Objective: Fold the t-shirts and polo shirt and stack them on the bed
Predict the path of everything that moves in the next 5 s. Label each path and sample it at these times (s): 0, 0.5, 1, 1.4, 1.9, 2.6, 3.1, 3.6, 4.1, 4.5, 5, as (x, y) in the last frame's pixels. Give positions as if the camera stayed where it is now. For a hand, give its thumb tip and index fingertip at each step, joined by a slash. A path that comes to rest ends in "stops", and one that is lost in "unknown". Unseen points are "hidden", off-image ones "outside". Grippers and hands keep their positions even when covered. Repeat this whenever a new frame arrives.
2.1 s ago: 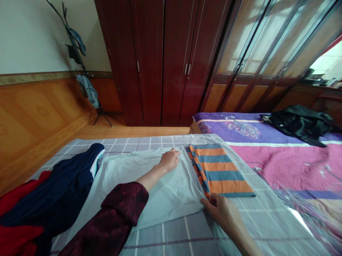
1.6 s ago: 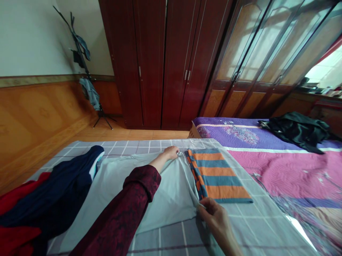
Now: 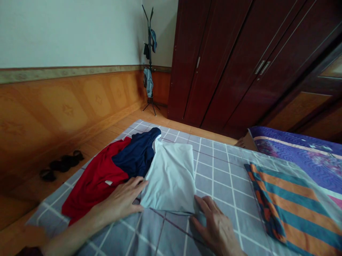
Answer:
pale grey t-shirt: (171, 178) (200, 193) (206, 203) (209, 204) (209, 204) (203, 194) (200, 195) (194, 221) (186, 215) (190, 210) (194, 203)
left hand: (141, 199)/(150, 185) (190, 238)/(198, 240) (174, 184)/(170, 178) (175, 176)/(172, 178) (177, 173)/(174, 175) (178, 163)/(176, 163) outside/(208, 248) (169, 242)/(179, 246) (177, 164)/(174, 163) (180, 160)/(176, 162) (199, 170)/(201, 161)
right hand: (197, 214)/(193, 197) (245, 200)/(235, 193) unknown

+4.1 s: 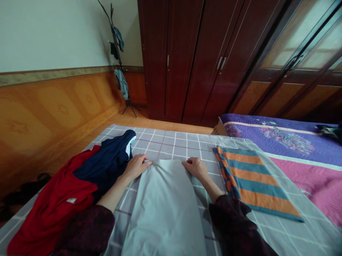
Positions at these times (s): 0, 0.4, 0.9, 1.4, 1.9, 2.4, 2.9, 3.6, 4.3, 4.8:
pale grey t-shirt: (166, 208) (169, 202) (172, 194) (172, 195) (172, 184) (173, 186) (172, 185) (172, 192) (172, 191) (187, 189)
left hand: (151, 162)/(149, 162) (155, 157)/(151, 160) (172, 163)/(174, 154) (170, 187)/(168, 166) (163, 230)/(167, 196) (162, 236)/(170, 204) (162, 217)/(170, 191) (183, 153)/(183, 151) (183, 157)/(183, 155) (195, 153)/(191, 152)
right hand: (184, 162)/(186, 165) (190, 155)/(191, 161) (181, 164)/(179, 156) (176, 171)/(176, 157) (171, 208)/(169, 183) (177, 254)/(175, 210) (186, 232)/(183, 201) (197, 228)/(202, 234) (201, 229)/(201, 230) (225, 231)/(224, 226)

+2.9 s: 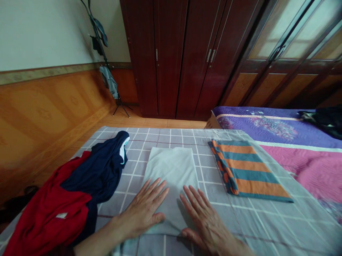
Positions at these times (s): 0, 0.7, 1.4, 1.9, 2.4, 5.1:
pale grey t-shirt: (171, 183) (173, 191) (176, 191) (195, 189) (263, 183) (251, 165)
left hand: (163, 218)/(169, 191) (179, 150)/(179, 147) (180, 154)/(179, 152) (191, 149)/(187, 149) (236, 129)/(227, 129) (168, 162)/(165, 156)
right hand: (188, 229)/(183, 198) (198, 222)/(203, 227) (202, 224)/(202, 225) (226, 224)/(224, 218) (312, 222)/(302, 222) unknown

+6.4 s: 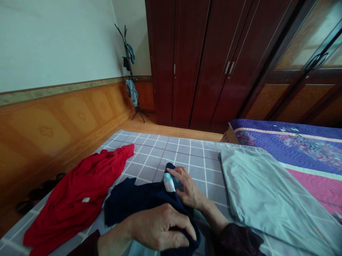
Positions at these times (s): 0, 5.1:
navy polo shirt: (152, 201) (156, 181)
left hand: (190, 246)/(197, 253) (141, 147)/(142, 147)
right hand: (178, 191)/(166, 170) (200, 156)/(200, 156)

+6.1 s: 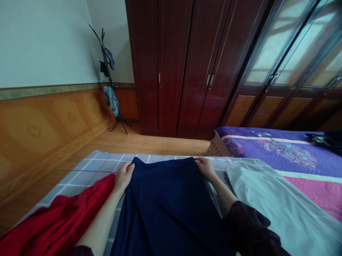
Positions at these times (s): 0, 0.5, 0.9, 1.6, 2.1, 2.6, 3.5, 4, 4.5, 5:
navy polo shirt: (168, 213) (168, 211) (170, 209) (171, 211) (171, 211) (171, 211) (170, 232) outside outside outside
left hand: (134, 165)/(134, 164) (138, 170)/(140, 165) (136, 164)/(136, 160) (131, 169)/(132, 162) (130, 166)/(136, 159) (138, 168)/(140, 157) (143, 172)/(140, 163) outside/(137, 229) outside outside

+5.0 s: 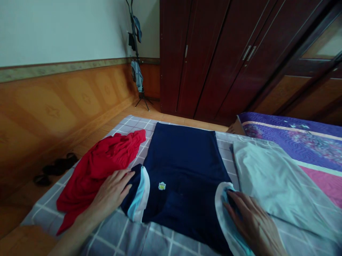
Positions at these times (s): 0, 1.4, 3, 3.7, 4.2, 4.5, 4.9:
navy polo shirt: (184, 181) (183, 189) (176, 175) (175, 175) (174, 175) (172, 176) (171, 176)
left hand: (127, 183)/(131, 175) outside (215, 173)/(216, 180) (208, 189)/(220, 180) (207, 182)/(217, 178) (205, 178)/(216, 174) (205, 180)/(216, 178)
right hand: (229, 205)/(228, 194) (245, 229)/(241, 225) (202, 206)/(202, 208) (238, 224)/(230, 211) (238, 188)/(234, 177) (236, 191)/(230, 186) (237, 188)/(233, 185)

